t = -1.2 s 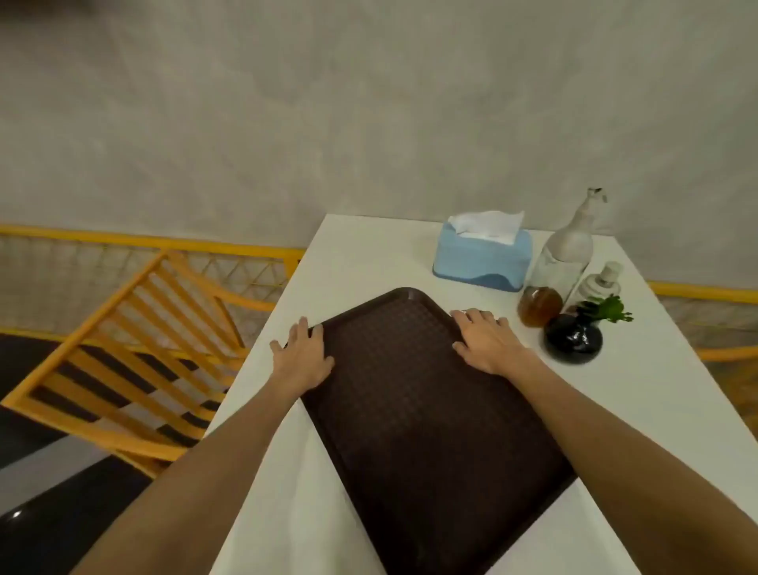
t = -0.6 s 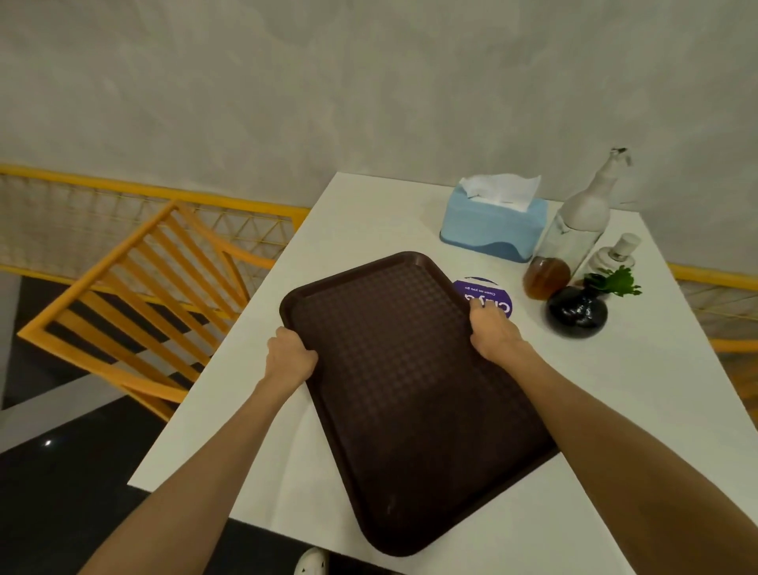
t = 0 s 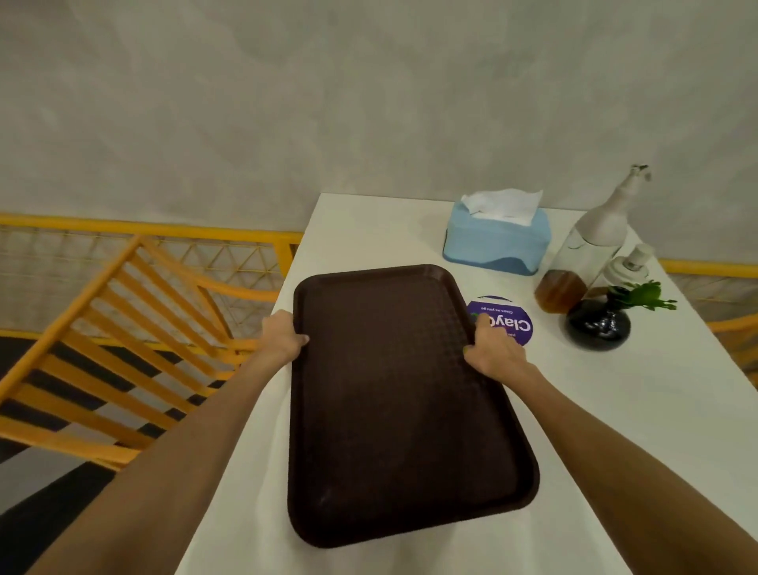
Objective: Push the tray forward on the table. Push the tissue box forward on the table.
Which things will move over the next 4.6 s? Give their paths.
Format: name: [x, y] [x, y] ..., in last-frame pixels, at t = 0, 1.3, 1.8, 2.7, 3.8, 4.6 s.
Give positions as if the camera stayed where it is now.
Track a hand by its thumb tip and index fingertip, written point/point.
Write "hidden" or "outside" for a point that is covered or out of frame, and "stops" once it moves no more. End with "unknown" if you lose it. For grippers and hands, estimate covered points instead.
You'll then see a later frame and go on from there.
dark brown plastic tray: [397, 391] [383, 374] [359, 365] stops
light blue tissue box: [497, 236] [497, 236] [497, 236] [493, 234] [368, 205] [357, 194]
left hand: [307, 335]/[292, 332] [294, 302]/[286, 290] [358, 229]/[349, 218] [463, 213]/[449, 225] [342, 190]/[339, 201] [329, 175]/[329, 188]
right hand: [464, 350]/[477, 324] [440, 347]/[457, 334] [491, 243]/[507, 230] [521, 222]/[546, 230] [388, 191]/[415, 191] [373, 177]/[398, 179]

